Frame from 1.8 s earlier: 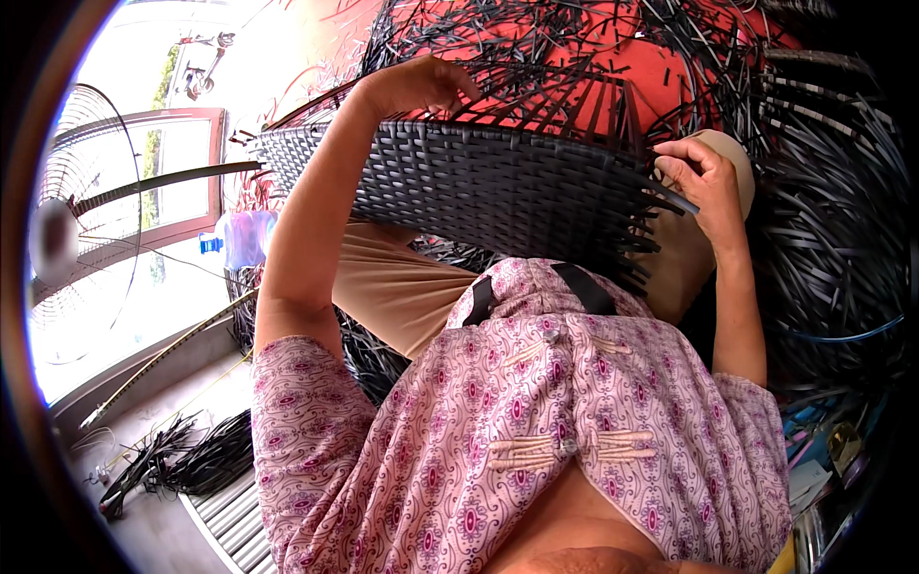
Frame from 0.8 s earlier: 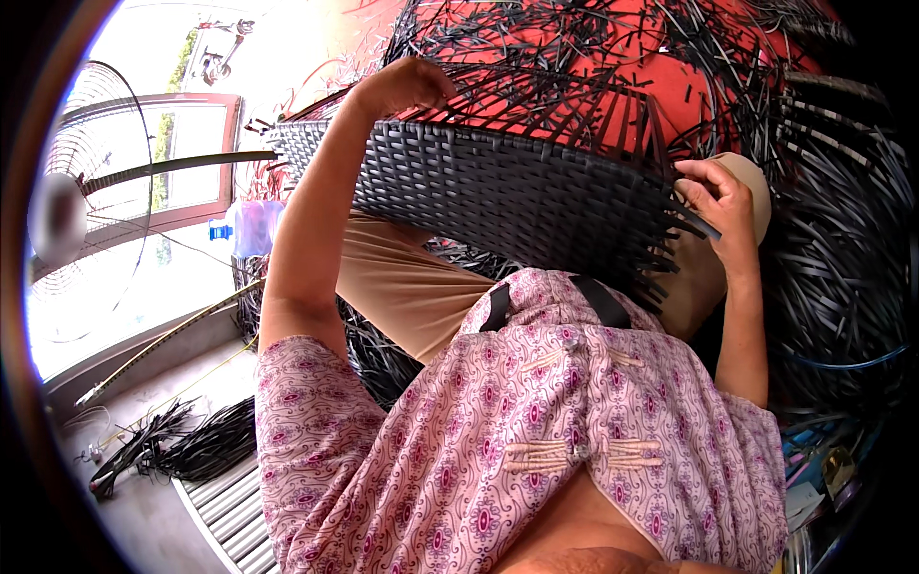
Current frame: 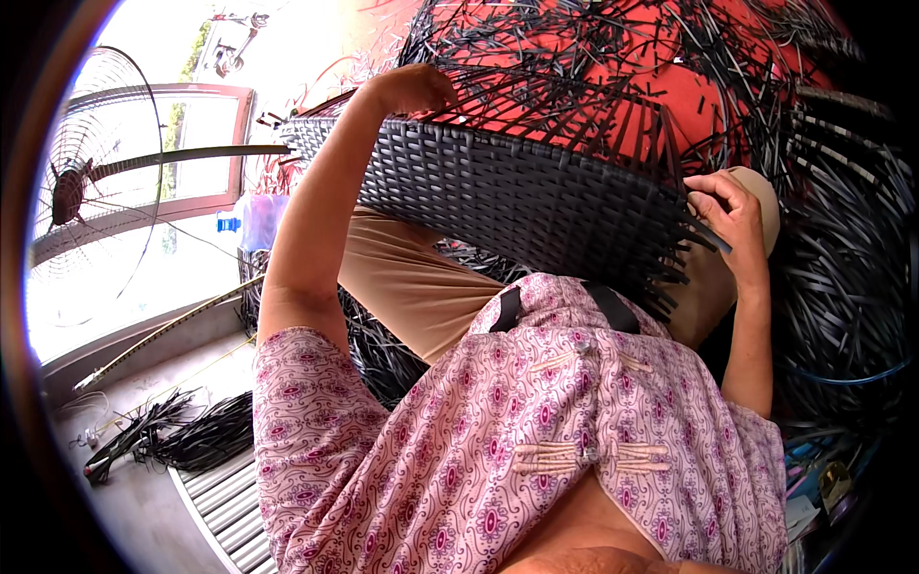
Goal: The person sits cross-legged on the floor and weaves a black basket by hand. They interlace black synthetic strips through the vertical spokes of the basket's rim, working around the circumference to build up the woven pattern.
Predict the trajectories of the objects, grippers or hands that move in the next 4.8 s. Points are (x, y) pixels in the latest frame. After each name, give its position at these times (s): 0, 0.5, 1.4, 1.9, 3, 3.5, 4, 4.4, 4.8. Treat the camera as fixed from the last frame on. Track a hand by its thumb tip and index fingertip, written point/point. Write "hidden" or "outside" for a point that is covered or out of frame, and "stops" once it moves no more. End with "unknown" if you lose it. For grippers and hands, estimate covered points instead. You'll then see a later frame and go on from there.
black woven basket panel: (503, 184) (501, 181) (492, 181) (490, 180) (496, 177) (489, 181) (491, 177) (489, 174) (483, 180)
left hand: (435, 107)/(454, 105) (432, 110)/(455, 108) (415, 113)/(423, 111) (394, 108)/(404, 101) (401, 104)/(398, 107) (371, 106)/(370, 107) (376, 106)/(368, 100) (363, 112)/(359, 111) (357, 117)/(352, 113)
right hand: (695, 195)/(691, 187) (699, 190)/(690, 170) (700, 189)/(698, 189) (712, 208)/(711, 202) (703, 193)/(698, 190) (714, 204)/(710, 202) (709, 196)/(705, 194) (708, 197)/(704, 195) (716, 197)/(719, 200)

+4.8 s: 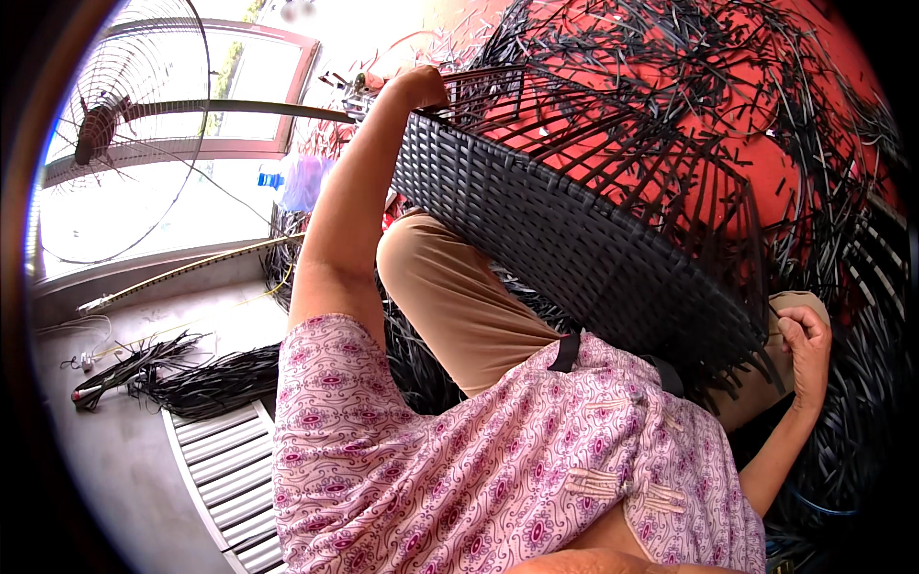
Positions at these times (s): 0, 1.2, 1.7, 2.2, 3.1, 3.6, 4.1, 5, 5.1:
black woven basket panel: (570, 225) (566, 223) (566, 221) (561, 220) (562, 216) (562, 218) (551, 215) (569, 230) (571, 232)
left hand: (438, 107)/(433, 100) (423, 91)/(417, 90) (424, 94)/(414, 88) (408, 78)/(407, 81) (406, 82)/(397, 85) (414, 86)/(401, 78) (381, 79)/(378, 80) (334, 96)/(324, 99) (399, 65)/(401, 56)
right hand: (782, 317)/(782, 317) (784, 316)/(781, 314) (784, 318)/(783, 313) (784, 322)/(783, 316) (779, 315)/(779, 311) (782, 310)/(780, 306) (786, 324)/(784, 320) (810, 306)/(813, 298) (793, 278)/(797, 266)

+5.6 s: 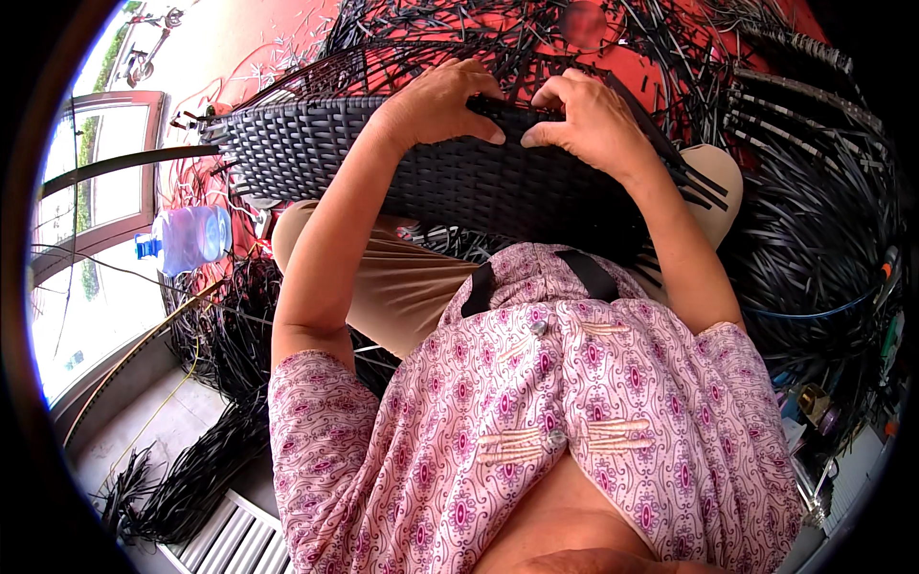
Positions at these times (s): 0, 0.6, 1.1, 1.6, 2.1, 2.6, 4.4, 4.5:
black woven basket panel: (462, 159) (460, 158) (466, 160) (488, 167) (473, 162) (474, 167) (517, 169) (517, 169)
left hand: (496, 140)/(498, 97) (498, 135)/(502, 94) (501, 138)/(505, 103) (567, 150)/(568, 110) (586, 151)/(588, 120) (588, 156)/(592, 134) (651, 176)/(657, 151) (653, 176)/(661, 153)
right hand: (531, 141)/(546, 104) (528, 139)/(536, 107) (526, 132)/(538, 116) (610, 160)/(621, 131) (612, 157)/(624, 134) (614, 163)/(622, 147) (679, 177)/(684, 175) (680, 178)/(686, 177)

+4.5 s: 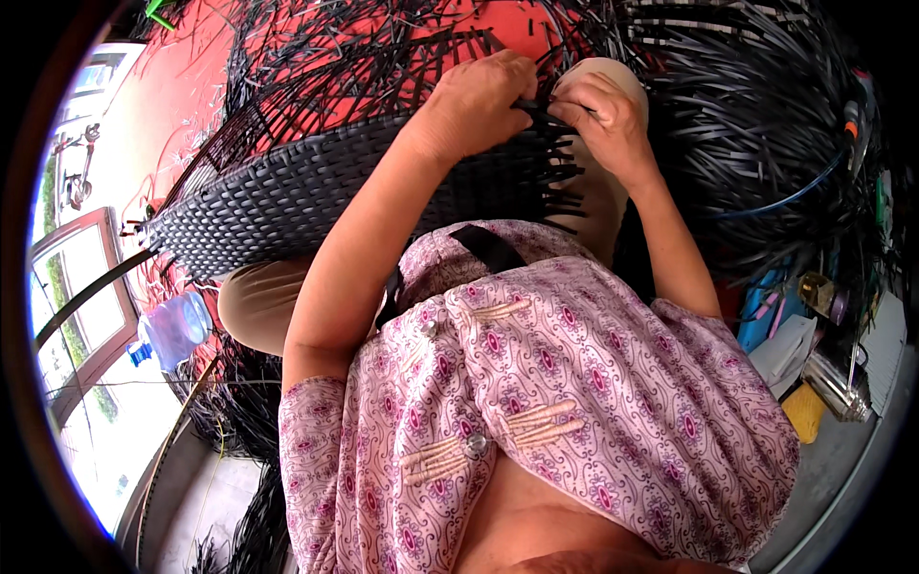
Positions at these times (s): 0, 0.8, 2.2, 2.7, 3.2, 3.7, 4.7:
black woven basket panel: (373, 174) (325, 190) (303, 195) stops
left hand: (525, 119)/(523, 92) (318, 161)/(307, 126) (276, 168)/(268, 137) (276, 166)/(262, 152) (245, 183)/(235, 154) (243, 167)/(242, 151) (229, 146)/(236, 140)
right hand: (555, 109)/(562, 105) (396, 138)/(398, 107) (293, 166)/(288, 140) (291, 165)/(292, 135) (277, 171)/(274, 147) (260, 177)/(258, 144) (237, 182)/(234, 154)

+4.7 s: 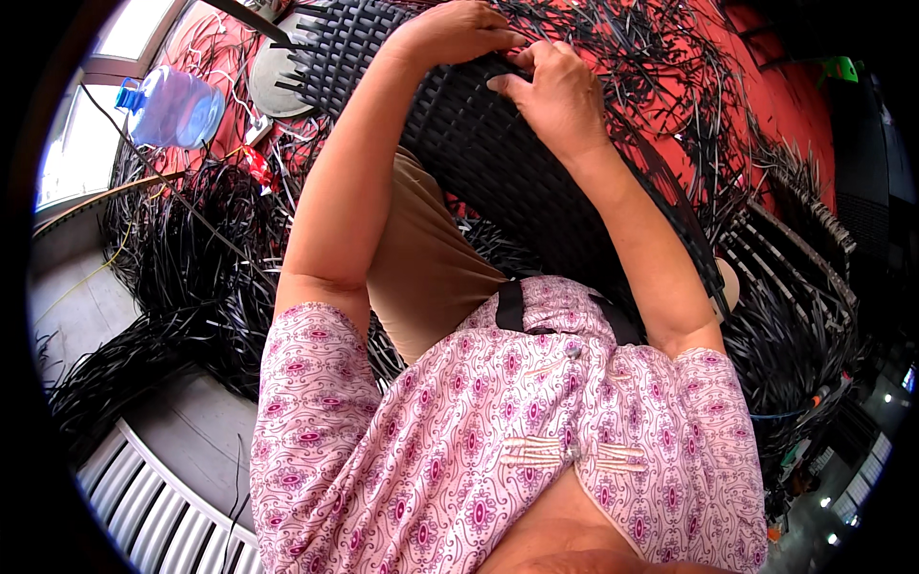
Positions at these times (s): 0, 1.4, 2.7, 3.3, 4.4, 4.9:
black woven basket panel: (514, 151) (514, 145) (667, 244) (655, 244) (659, 245) (649, 241)
black synthetic weaving strip: hidden hidden hidden (678, 183) (662, 180) (659, 179)
left hand: (507, 41)/(505, 41) (332, 10)/(325, 11) (656, 172)/(652, 153) (667, 191)/(685, 182) (648, 179)/(653, 170) (651, 179)/(652, 175)
right hand: (502, 81)/(528, 61) (539, 121)/(580, 95) (678, 205)/(682, 188) (665, 214)/(678, 198) (666, 219)/(687, 205) (664, 190)/(665, 184)

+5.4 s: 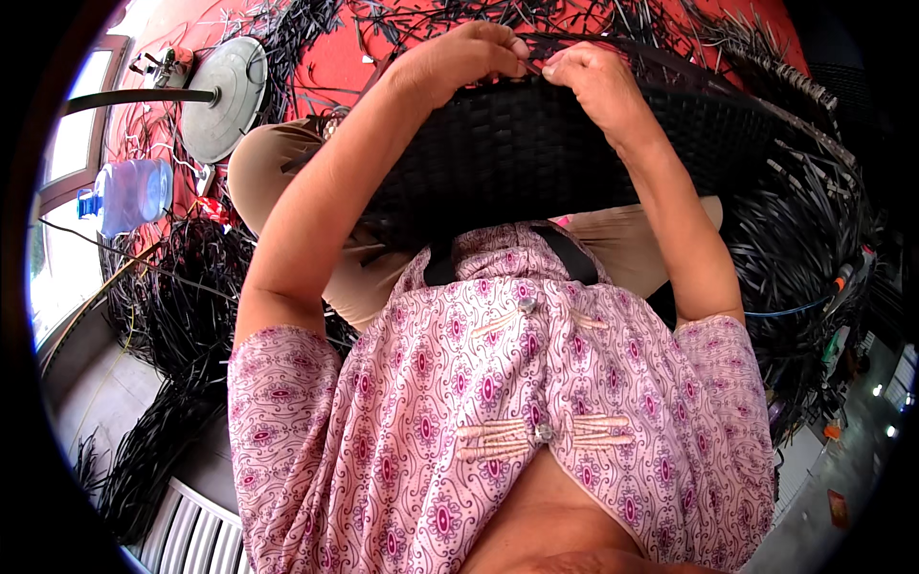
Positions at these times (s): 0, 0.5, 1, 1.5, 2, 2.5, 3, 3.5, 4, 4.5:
black woven basket panel: (546, 143) (544, 145) (540, 148) (532, 144) (533, 147) (519, 143) (510, 145) (511, 146) (510, 147) (509, 154)
black synthetic weaving strip: (537, 67) (541, 70) (536, 77) (476, 66) (490, 76) (391, 53) (386, 86) (381, 107) (383, 128) (369, 132)
left hand: (521, 69)/(523, 68) (531, 71)/(528, 70) (511, 91)/(517, 81) (450, 70)/(464, 58) (466, 87)/(482, 68) (374, 64)/(383, 49) (380, 80)/(375, 90) (367, 111)/(368, 102) (372, 151)/(372, 149) (362, 141)/(352, 139)
right hand: (548, 71)/(549, 74) (556, 75)/(553, 79) (558, 124)/(557, 82) (499, 107)/(501, 72) (498, 112)/(500, 75) (465, 122)/(464, 81) (443, 122)/(462, 79) (437, 123)/(457, 84) (444, 126)/(462, 93) (443, 135)/(461, 110)

